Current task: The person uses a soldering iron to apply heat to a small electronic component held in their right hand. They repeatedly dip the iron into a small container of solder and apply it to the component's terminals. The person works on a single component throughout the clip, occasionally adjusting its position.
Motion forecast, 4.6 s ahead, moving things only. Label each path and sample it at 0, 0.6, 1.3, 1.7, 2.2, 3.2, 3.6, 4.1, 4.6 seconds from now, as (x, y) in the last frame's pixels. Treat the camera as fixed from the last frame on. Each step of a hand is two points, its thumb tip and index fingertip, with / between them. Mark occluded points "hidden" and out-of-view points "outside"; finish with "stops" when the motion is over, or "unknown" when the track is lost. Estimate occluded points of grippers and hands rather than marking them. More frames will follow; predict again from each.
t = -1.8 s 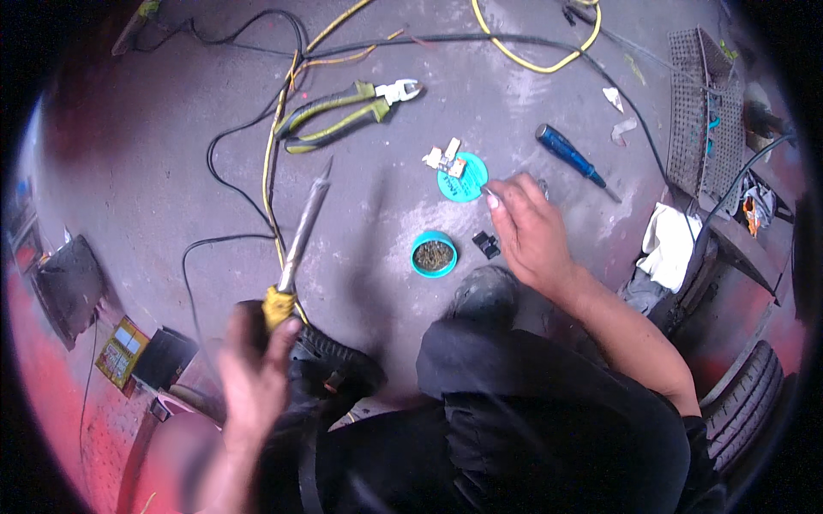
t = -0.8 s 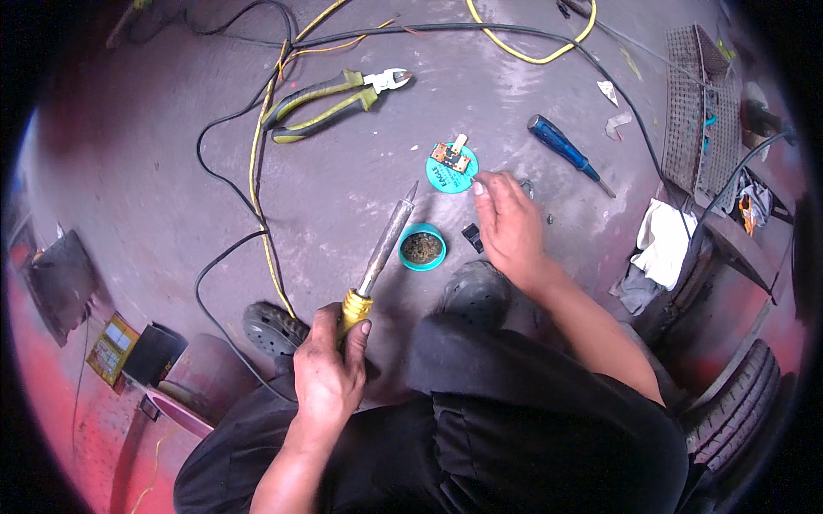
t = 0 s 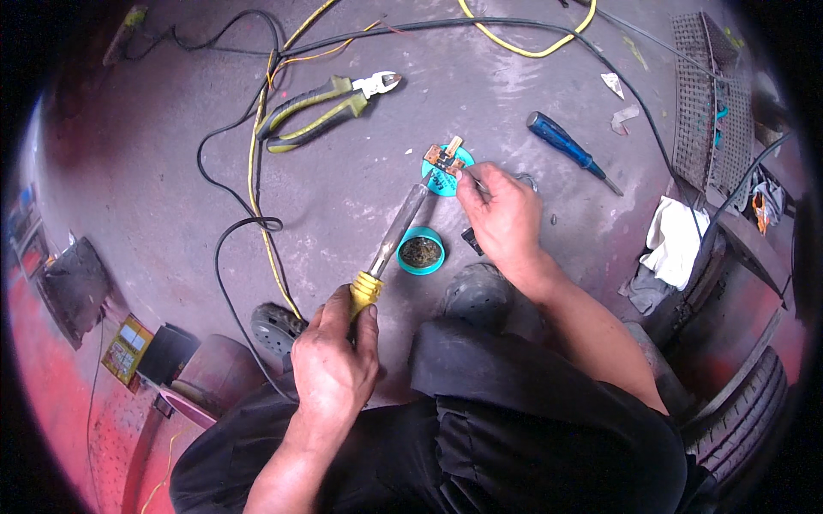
yellow-handled soldering iron: (375, 267) (349, 257) (342, 264) (366, 277) (349, 272) (377, 271) (378, 266) (368, 264) (370, 264)
coil of solder wire: (525, 184) hidden hidden hidden (521, 151) hidden hidden hidden (523, 164)
left hand: (366, 314)/(347, 289) (373, 300)/(367, 310) (356, 308)/(340, 317) (367, 334)/(349, 327) (357, 322)/(338, 316) (369, 326)/(347, 284) (366, 320)/(348, 278) (355, 318)/(337, 273) (357, 318)/(342, 273)
right hand: (461, 178)/(469, 175) (382, 309)/(385, 326) (467, 213)/(472, 185) (480, 196)/(490, 175) (459, 177)/(457, 151) (451, 182)/(454, 171) (450, 181)/(453, 168) (465, 185)/(467, 170) (457, 184)/(457, 167)

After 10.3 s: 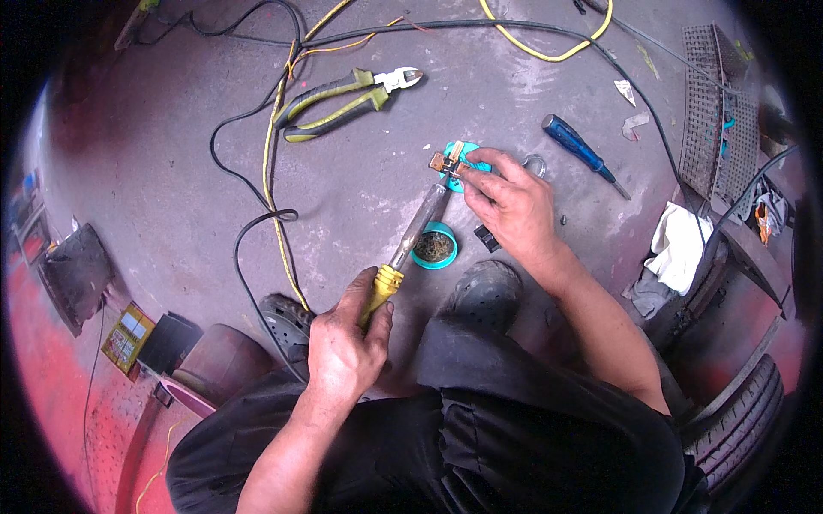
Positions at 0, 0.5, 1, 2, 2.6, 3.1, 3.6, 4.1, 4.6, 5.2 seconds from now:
yellow-handled soldering iron: (396, 261) (396, 261) (396, 261) (396, 261) (396, 261) (395, 262) (394, 264) (357, 261) (378, 260) (378, 259)
coil of solder wire: (534, 166) (534, 165) (535, 165) (534, 163) (534, 162) (533, 161) (533, 161) (554, 166) (538, 154) (531, 155)
left hand: (385, 309)/(370, 271) (385, 309)/(370, 271) (386, 309)/(370, 270) (384, 307)/(369, 269) (384, 308)/(369, 270) (384, 307)/(369, 269) (381, 312)/(367, 273) (348, 311)/(330, 276) (364, 306)/(348, 270) (363, 305)/(347, 267)
right hand: (469, 192)/(464, 171) (468, 192)/(464, 171) (468, 193)/(464, 172) (470, 190)/(465, 171) (471, 192)/(466, 170) (473, 192)/(467, 170) (471, 194)/(466, 171) (492, 183)/(503, 171) (474, 177)/(479, 149) (469, 173)/(474, 152)

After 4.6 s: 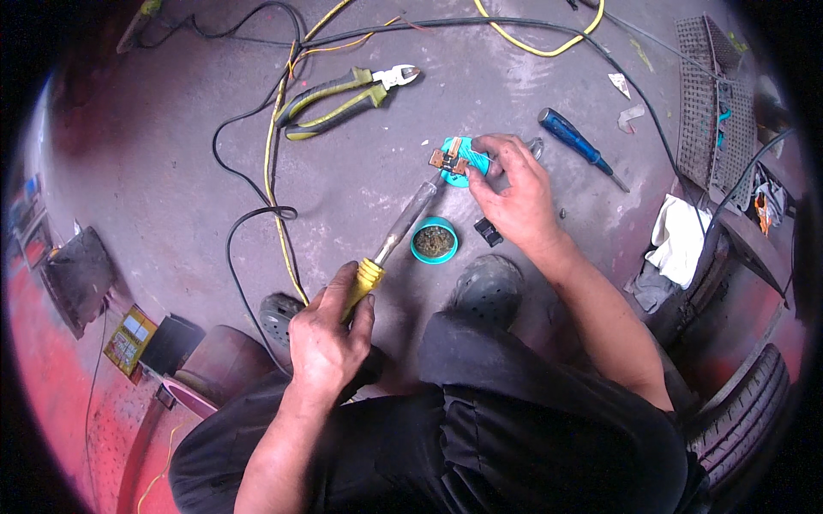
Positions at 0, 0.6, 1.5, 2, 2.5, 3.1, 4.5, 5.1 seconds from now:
yellow-handled soldering iron: (379, 256) (379, 254) (328, 252) (357, 240) (360, 237) stops
left hand: (365, 302)/(349, 266) (365, 301)/(348, 263) (302, 295)/(299, 251) (333, 275)/(332, 236) (336, 273)/(336, 235) stops

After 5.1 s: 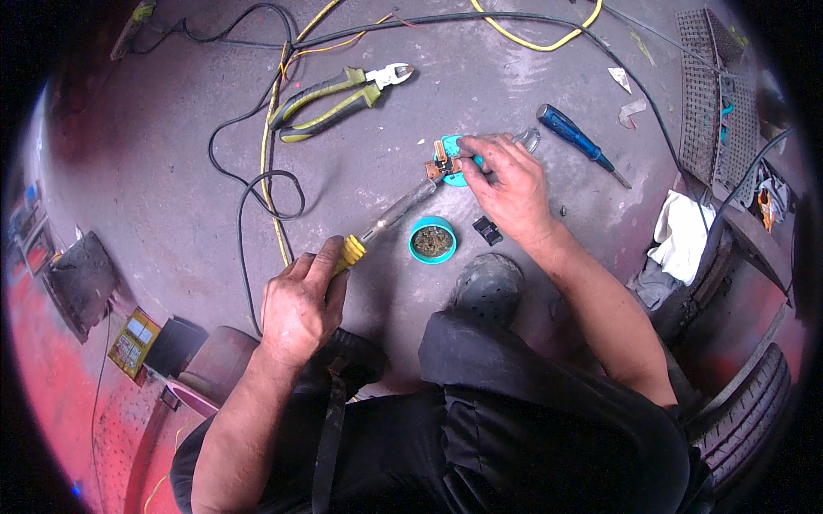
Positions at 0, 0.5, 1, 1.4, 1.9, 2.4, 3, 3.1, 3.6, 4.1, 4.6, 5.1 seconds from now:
yellow-handled soldering iron: (363, 239) (362, 239) (363, 239) (364, 241) (363, 241) (360, 239) (349, 243) (347, 242) (349, 235) (253, 267) (253, 243) (305, 200)
coil of solder wire: (529, 139) (527, 139) (527, 138) (529, 139) (527, 138) (528, 139) (547, 152) (547, 158) (538, 152) (553, 157) (567, 161) (567, 161)
left hand: (340, 277)/(336, 238) (341, 278)/(337, 238) (343, 278)/(337, 240) (344, 279)/(338, 242) (343, 278)/(338, 241) (340, 275)/(334, 238) (330, 279)/(324, 243) (327, 278)/(322, 241) (323, 271)/(320, 235) (254, 324)/(240, 308) (248, 307)/(227, 281) (300, 236)/(279, 233)
right hand: (464, 164)/(463, 142) (465, 163)/(463, 142) (464, 164)/(462, 142) (465, 163)/(463, 144) (464, 162)/(462, 144) (465, 165)/(464, 140) (483, 170)/(491, 151) (484, 176)/(494, 161) (473, 183)/(479, 144) (531, 193)/(526, 129) (482, 165)/(470, 136) (481, 163)/(470, 130)

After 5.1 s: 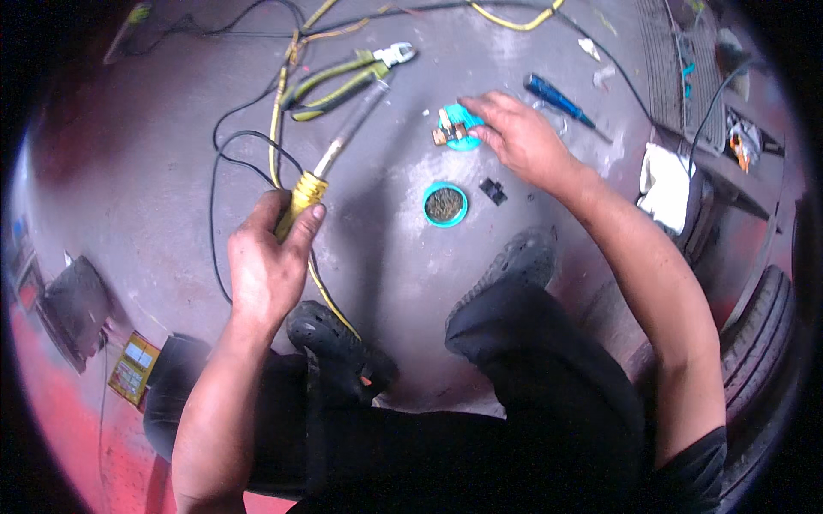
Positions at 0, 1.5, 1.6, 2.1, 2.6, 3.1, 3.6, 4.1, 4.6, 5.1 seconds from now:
yellow-handled soldering iron: (319, 172) (319, 232) (316, 230) (326, 228) (329, 226) stops
small copper-plated electronic component: (449, 131) (479, 152) (478, 153) (477, 166) (476, 167) stops
left hand: (317, 205)/(292, 209) (285, 275)/(269, 237) (286, 271)/(268, 234) (294, 264)/(279, 228) (290, 264)/(281, 225) (296, 261)/(284, 226) (295, 259)/(285, 223) (291, 257)/(283, 219) stops
right hand: (474, 131)/(461, 104) (486, 121)/(476, 108) (486, 123)/(474, 108) (478, 140)/(467, 124) (481, 141)/(463, 125) (474, 146)/(462, 131) (473, 144)/(462, 133) (473, 145)/(459, 133) (472, 146)/(457, 133) (473, 145)/(454, 129)

